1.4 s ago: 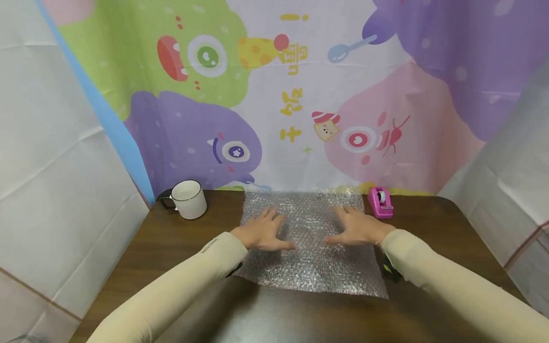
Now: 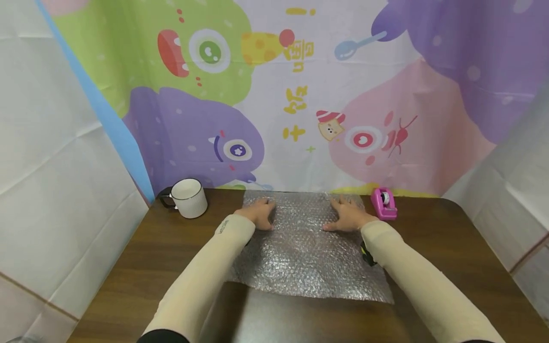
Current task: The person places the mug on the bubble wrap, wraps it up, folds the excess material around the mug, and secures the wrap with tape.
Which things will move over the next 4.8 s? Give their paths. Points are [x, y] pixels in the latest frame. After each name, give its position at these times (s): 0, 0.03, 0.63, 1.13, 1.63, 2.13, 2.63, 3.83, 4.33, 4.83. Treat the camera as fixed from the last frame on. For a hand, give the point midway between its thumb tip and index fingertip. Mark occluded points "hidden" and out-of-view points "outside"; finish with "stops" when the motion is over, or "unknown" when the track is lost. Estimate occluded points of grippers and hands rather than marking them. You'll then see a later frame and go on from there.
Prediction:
clear bubble wrap sheet: [306, 241] [306, 242] [306, 247] [306, 253] [306, 260] [306, 262] [306, 265] stops
left hand: [273, 212] [273, 213] [269, 221] [268, 226] [268, 233] [268, 234] [267, 237] [264, 238] [256, 235] [242, 221]
right hand: [322, 211] [322, 212] [320, 218] [321, 222] [323, 227] [326, 228] stops

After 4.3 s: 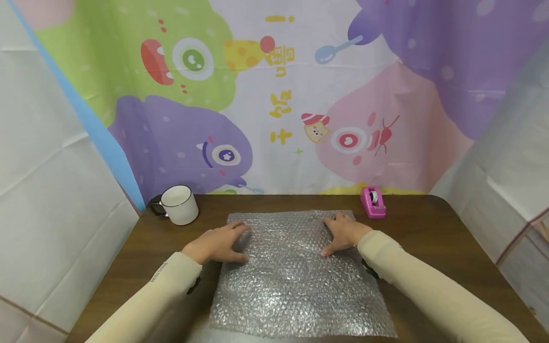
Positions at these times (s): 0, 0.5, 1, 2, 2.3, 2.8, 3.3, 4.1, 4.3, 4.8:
left hand: [248, 239] [232, 225] [214, 203] [159, 186] [150, 190] [152, 194] [160, 196] [164, 200] [164, 202] [162, 207]

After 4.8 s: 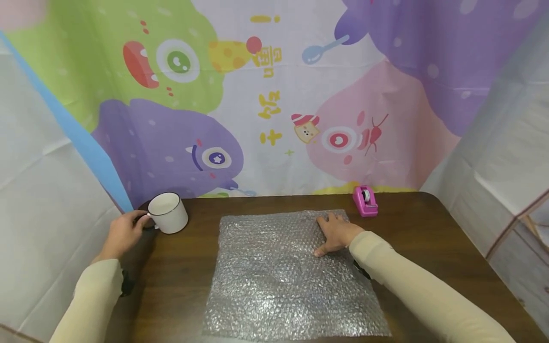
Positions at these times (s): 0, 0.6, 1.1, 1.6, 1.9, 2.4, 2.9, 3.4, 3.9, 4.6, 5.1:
white mug with black handle: [168, 212] [167, 215] [168, 215] [168, 215] [167, 214] [167, 216] [175, 218] [187, 224] [203, 229] [216, 233] [224, 235]
left hand: [152, 212] [153, 219] [156, 221] [155, 223] [155, 223] [154, 224] [162, 225] [171, 229] [183, 232] [194, 235] [201, 236]

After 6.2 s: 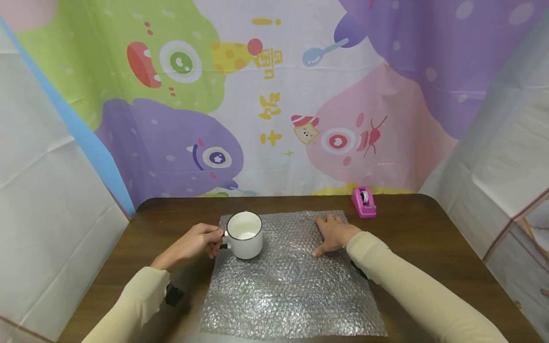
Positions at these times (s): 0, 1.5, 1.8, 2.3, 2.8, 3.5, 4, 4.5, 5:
white mug with black handle: [244, 235] [269, 243] [276, 245] [285, 247] stops
left hand: [221, 236] [245, 243] [251, 244] [258, 246] [260, 247] [261, 244] [253, 224] [250, 211] [244, 198]

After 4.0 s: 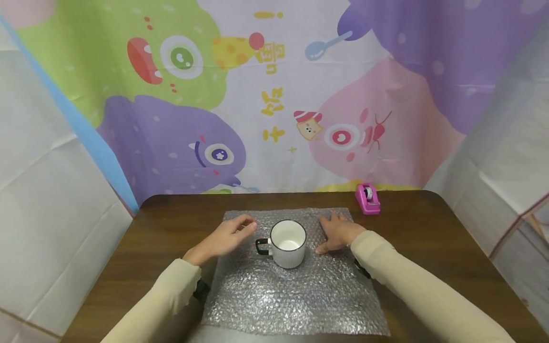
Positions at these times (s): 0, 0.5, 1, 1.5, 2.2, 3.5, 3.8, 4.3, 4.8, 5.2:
left hand: [255, 221] [252, 208] [247, 196] [244, 191] [241, 208] [233, 214] [233, 213] [233, 206] stops

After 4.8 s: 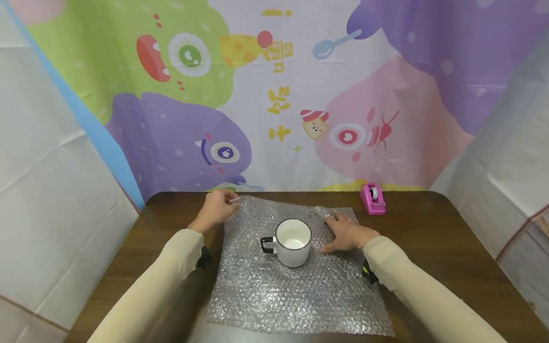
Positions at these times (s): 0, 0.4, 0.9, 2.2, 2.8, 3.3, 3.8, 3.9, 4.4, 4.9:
left hand: [238, 201] [239, 200] [241, 198] [254, 196] [260, 198] [266, 201] [271, 205] [272, 205] [281, 212] [291, 223]

